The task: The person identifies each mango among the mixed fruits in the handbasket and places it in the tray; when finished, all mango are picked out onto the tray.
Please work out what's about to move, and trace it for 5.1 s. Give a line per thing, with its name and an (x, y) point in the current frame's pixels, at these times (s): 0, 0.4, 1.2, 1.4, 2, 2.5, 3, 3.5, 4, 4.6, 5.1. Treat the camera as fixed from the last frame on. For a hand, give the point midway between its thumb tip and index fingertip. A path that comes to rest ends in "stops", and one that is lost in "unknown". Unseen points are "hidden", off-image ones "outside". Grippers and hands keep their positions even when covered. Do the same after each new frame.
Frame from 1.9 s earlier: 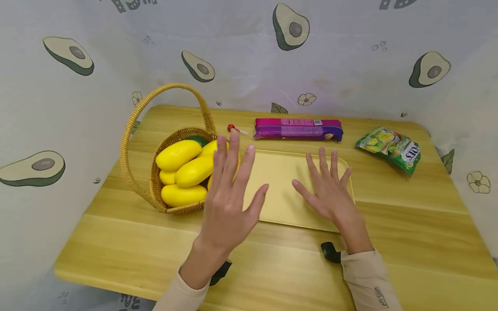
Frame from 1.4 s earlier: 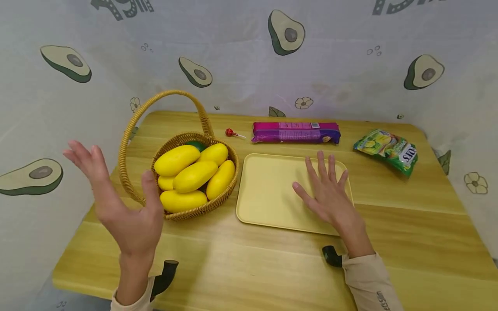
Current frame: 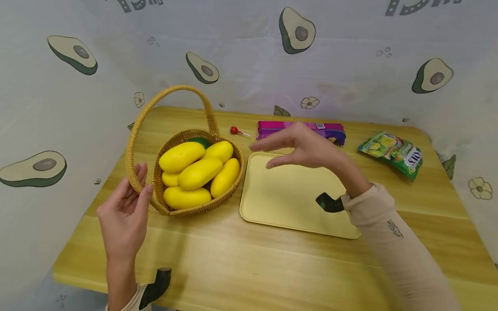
yellow mango: (181, 156) (181, 156) (179, 156) (180, 156) (179, 154) (195, 144) (234, 146) (261, 152) (270, 156) stops
right hand: (268, 159) (215, 142) (189, 144) (189, 145) (190, 145) (210, 135) (252, 142) (278, 151) (285, 154) (283, 158) (283, 158)

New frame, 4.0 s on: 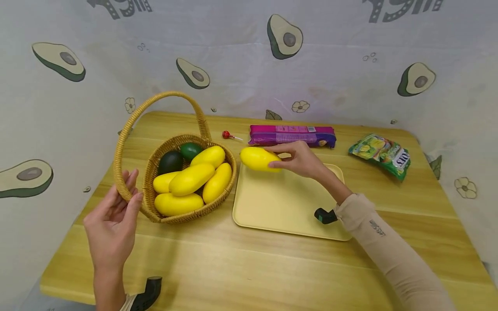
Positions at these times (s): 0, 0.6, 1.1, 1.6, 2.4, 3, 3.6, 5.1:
right hand: (276, 158) (275, 161) (274, 161) (274, 161) (276, 161) (273, 140) (224, 140) (191, 172)

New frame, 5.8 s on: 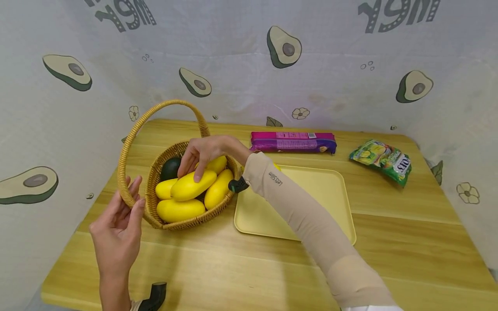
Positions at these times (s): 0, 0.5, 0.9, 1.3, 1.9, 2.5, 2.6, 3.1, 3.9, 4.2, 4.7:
yellow mango: (194, 185) (199, 177) (209, 173) (223, 174) (253, 183) (261, 187) (262, 190) (261, 194) stops
right hand: (194, 178) (200, 171) (212, 167) (230, 170) (260, 181) (269, 187) (270, 191) (268, 194) stops

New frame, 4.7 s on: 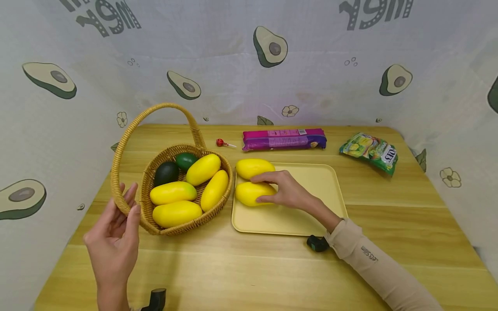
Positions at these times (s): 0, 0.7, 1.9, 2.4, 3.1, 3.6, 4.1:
right hand: (262, 193) (264, 188) (214, 160) (199, 158) (198, 167) stops

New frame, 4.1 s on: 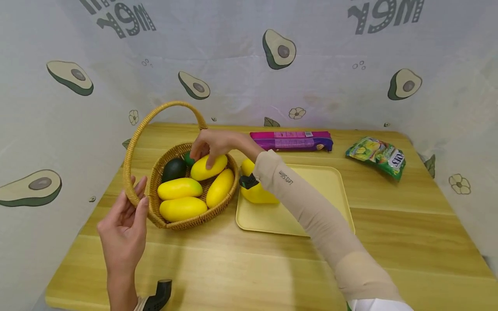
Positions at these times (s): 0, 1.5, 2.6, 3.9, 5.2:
yellow mango: (209, 167) (232, 169) (258, 197) (260, 215) (260, 216)
right hand: (205, 163) (240, 171) (265, 200) (266, 218) (268, 219)

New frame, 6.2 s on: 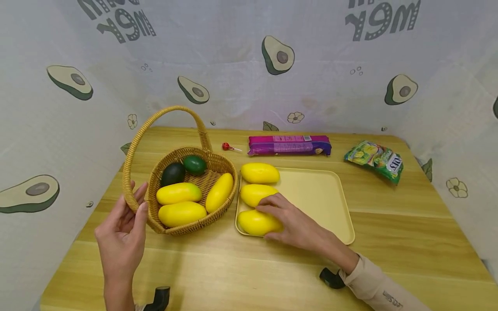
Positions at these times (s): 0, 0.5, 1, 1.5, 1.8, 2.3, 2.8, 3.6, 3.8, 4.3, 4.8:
right hand: (268, 224) (266, 221) (250, 200) (228, 186) (214, 182) (196, 184) (183, 181) (187, 186) stops

